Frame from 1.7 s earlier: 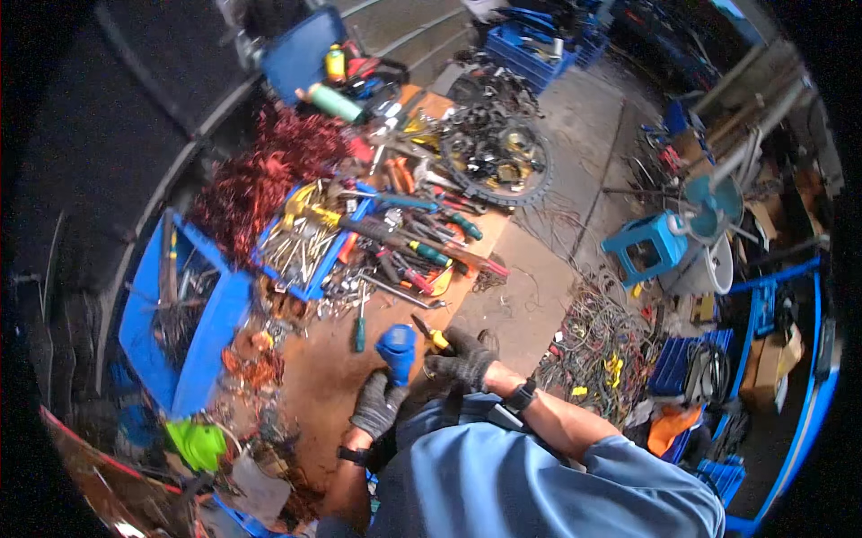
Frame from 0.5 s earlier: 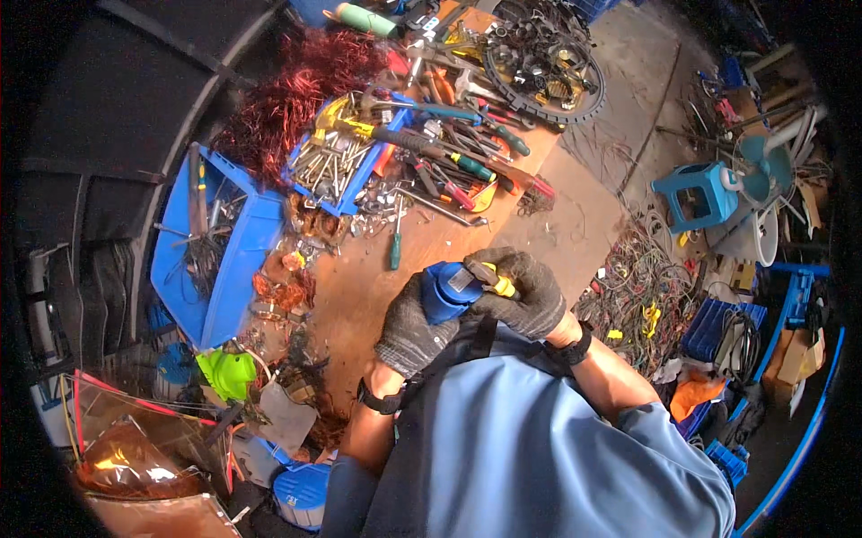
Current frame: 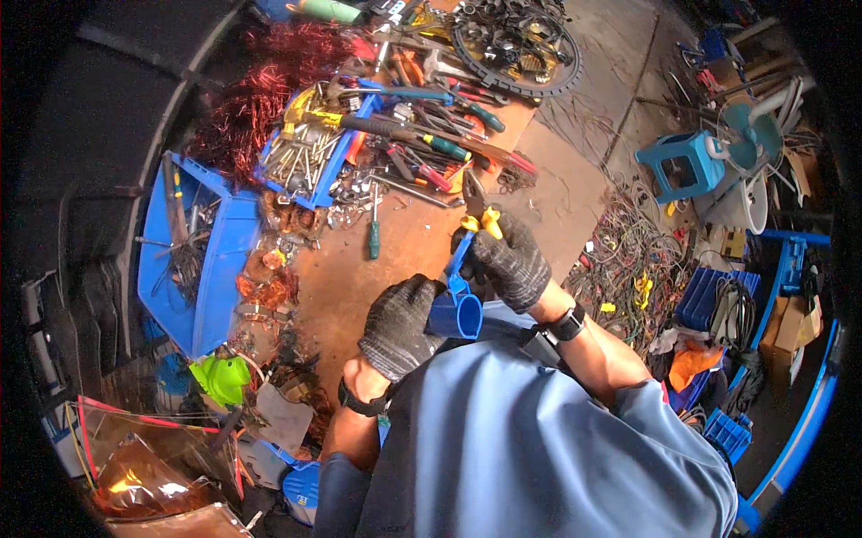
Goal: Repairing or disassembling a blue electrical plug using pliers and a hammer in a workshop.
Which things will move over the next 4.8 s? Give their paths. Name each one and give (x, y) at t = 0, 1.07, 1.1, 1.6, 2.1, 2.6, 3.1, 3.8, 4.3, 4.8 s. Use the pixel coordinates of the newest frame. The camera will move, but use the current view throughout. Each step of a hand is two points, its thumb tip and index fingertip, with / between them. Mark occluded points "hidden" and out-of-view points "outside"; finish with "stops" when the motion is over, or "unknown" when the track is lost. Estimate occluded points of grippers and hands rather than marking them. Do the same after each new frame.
blue electrical plug body: (453, 316) (434, 326) (434, 326) (430, 317) (428, 311) (427, 307) (422, 302) (422, 300) (419, 300) (416, 293)
blue plug lid: (461, 256) (436, 261) (436, 261) (447, 261) (449, 262) (447, 260) (442, 260) (440, 259) (439, 259) hidden
yellow-handled pliers: (478, 213) (461, 220) (461, 220) (470, 222) (472, 228) (472, 230) (468, 232) (467, 232) (467, 232) (454, 245)
left hand: (448, 325)/(439, 293) (451, 338)/(449, 305) (451, 337)/(448, 305) (431, 324)/(415, 299) (412, 324)/(403, 295) (414, 324)/(401, 295) (414, 323)/(397, 294) (415, 325)/(395, 293) (408, 325)/(390, 293) (403, 321)/(387, 293)
right hand: (476, 239)/(468, 230) (455, 248)/(455, 237) (455, 249)/(454, 237) (467, 249)/(459, 244) (474, 255)/(455, 250) (472, 252)/(452, 247) (464, 258)/(457, 247) (462, 257)/(453, 246) (463, 259)/(459, 252) (452, 270)/(446, 256)

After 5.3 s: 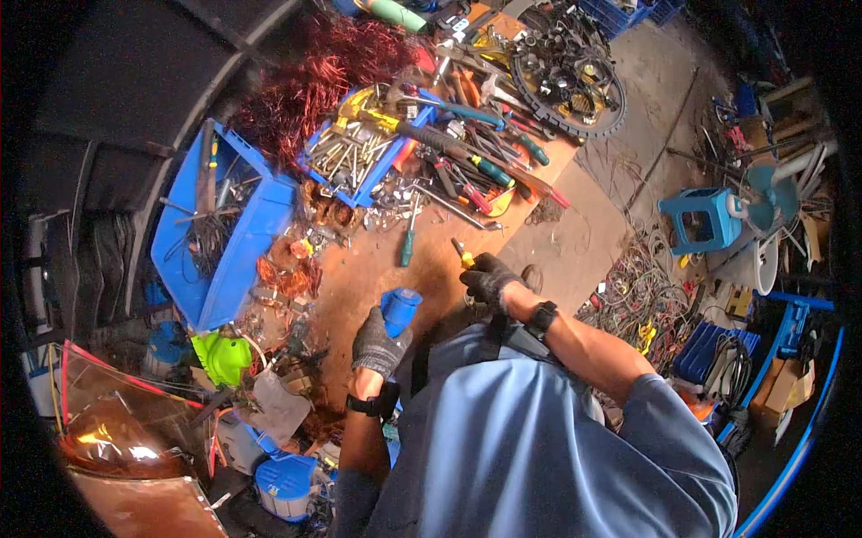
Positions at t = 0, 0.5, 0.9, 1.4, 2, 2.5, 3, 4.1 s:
blue electrical plug body: (399, 312) (370, 353) (372, 344) (443, 257) (657, 219) (675, 175) (674, 106) (670, 135)
yellow-handled pliers: (465, 256) (371, 234) (371, 234) (371, 234) hidden hidden hidden hidden
yellow claw hammer: (407, 129) (407, 129) (382, 141) (553, 258) (692, 304) (680, 304) (700, 225) (667, 164)
left hand: (407, 332)/(385, 316) (391, 360)/(370, 348) (387, 354)/(367, 348) (461, 281)/(449, 249) (658, 242)/(654, 205) (674, 185)/(671, 166) (674, 109)/(669, 101) (665, 126)/(667, 128)
right hand: (457, 276)/(464, 271) (420, 162)/(430, 137) (395, 179)/(391, 152) (574, 304)/(578, 289) (688, 309)/(685, 310) (671, 302)/(674, 304) (696, 221)/(693, 226) (663, 153)/(663, 159)

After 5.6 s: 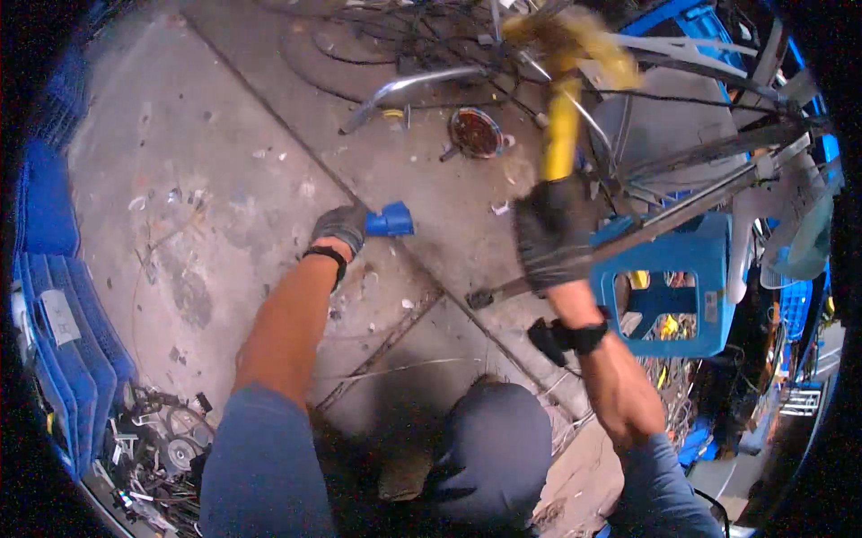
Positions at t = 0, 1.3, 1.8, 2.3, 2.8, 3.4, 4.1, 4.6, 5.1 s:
blue electrical plug body: (388, 222) (386, 262) (397, 262) (419, 302) (413, 305) (418, 283) (381, 218) stops
blue plug lid: hidden (417, 260) (447, 246) (453, 270) (449, 272) (450, 260) (395, 184) stops
yellow claw hammer: (560, 139) (434, 226) (486, 215) (483, 247) (479, 248) (486, 238) (494, 247) (444, 234) (440, 234)
left hand: (343, 228)/(343, 223) (367, 286)/(365, 273) (384, 287)/(385, 274) (403, 295)/(406, 282) (394, 287)/(398, 277) (398, 266)/(402, 256) (348, 215)/(348, 209) (358, 210)/(351, 210) (358, 212)/(354, 209)
right hand: (502, 211)/(510, 199) (423, 279)/(441, 266) (468, 257)/(462, 253) (481, 262)/(466, 274) (474, 268)/(462, 284) (462, 278)/(464, 282) (484, 301)/(495, 288) (453, 268)/(463, 261) (464, 276)/(467, 268)

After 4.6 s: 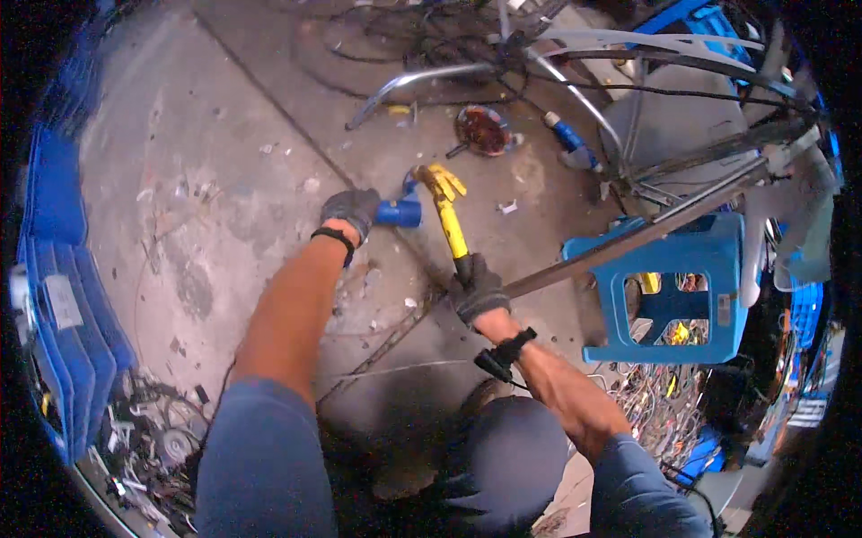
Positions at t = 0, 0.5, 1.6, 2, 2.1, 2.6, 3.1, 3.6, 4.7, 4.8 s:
blue electrical plug body: (397, 213) (390, 214) (392, 209) (372, 210) (380, 208) (373, 212) (367, 221) (373, 239) (417, 257) (417, 257)
blue plug lid: (409, 182) (408, 181) (415, 174) (390, 173) (399, 172) (392, 176) (385, 188) (385, 188) (418, 205) (434, 208)
yellow claw hammer: (453, 231) (448, 231) (500, 216) (715, 152) (644, 183) (704, 152) (574, 129) (515, 244) (455, 328) (460, 328)
left hand: (367, 206)/(361, 206) (367, 208)/(363, 206) (367, 203)/(365, 201) (349, 203)/(346, 204) (361, 201)/(356, 202) (354, 206)/(351, 207) (355, 217)/(348, 214) (348, 231)/(349, 222) (420, 223)/(424, 204) (435, 228)/(440, 207)
right hand: (461, 266)/(471, 260) (472, 275)/(476, 267) (479, 252)/(485, 245) (600, 175)/(589, 166) (517, 220)/(516, 215) (533, 202)/(540, 202) (505, 219)/(519, 219) (482, 293)/(491, 296) (467, 357)/(472, 348) (475, 348)/(479, 341)

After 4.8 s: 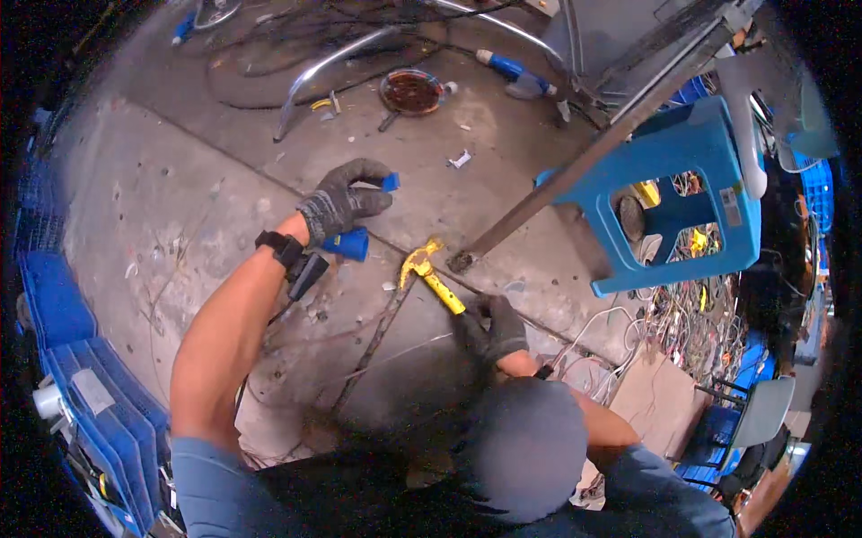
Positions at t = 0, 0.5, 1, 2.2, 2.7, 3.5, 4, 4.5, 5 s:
blue plug lid: (388, 182) (458, 200) (471, 212) (470, 224) (472, 226) (468, 229) (477, 227) (467, 232) (470, 233)
left hand: (383, 203)/(384, 179) (466, 226)/(468, 186) (474, 234)/(474, 196) (481, 237)/(474, 209) (486, 242)/(480, 209) (484, 234)/(490, 225) (491, 244)/(498, 232) (478, 254)/(476, 232) (465, 240)/(467, 225)
right hand: (469, 314)/(473, 305) (474, 239)/(481, 217) (492, 232)/(489, 226) (493, 241)/(494, 235) (494, 245)/(497, 236) (506, 237)/(505, 226) (497, 239)/(491, 239) (495, 250)/(493, 257) (502, 242)/(499, 242)

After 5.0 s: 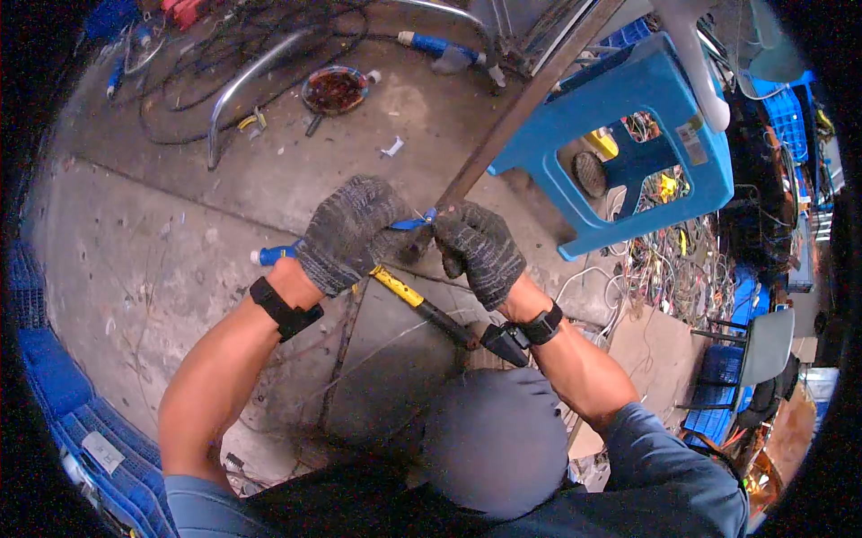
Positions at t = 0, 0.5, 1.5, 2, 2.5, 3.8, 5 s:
blue plug lid: (411, 222) (425, 212) (429, 211) (424, 235) (417, 237) (313, 203) (316, 216)
yellow claw hammer: (414, 299) (414, 299) (414, 299) (414, 299) (414, 299) (360, 226) (369, 239)
left hand: (400, 232)/(398, 216) (398, 241)/(408, 226) (398, 248)/(410, 230) (399, 249)/(416, 234) (403, 251)/(410, 232) (325, 208)/(311, 210) (321, 223)/(318, 221)
right hand: (436, 227)/(436, 227) (449, 212)/(436, 232) (433, 226)/(433, 234) (439, 244)/(449, 242) (442, 247)/(446, 242) (387, 275)/(386, 264) (385, 276)/(387, 281)

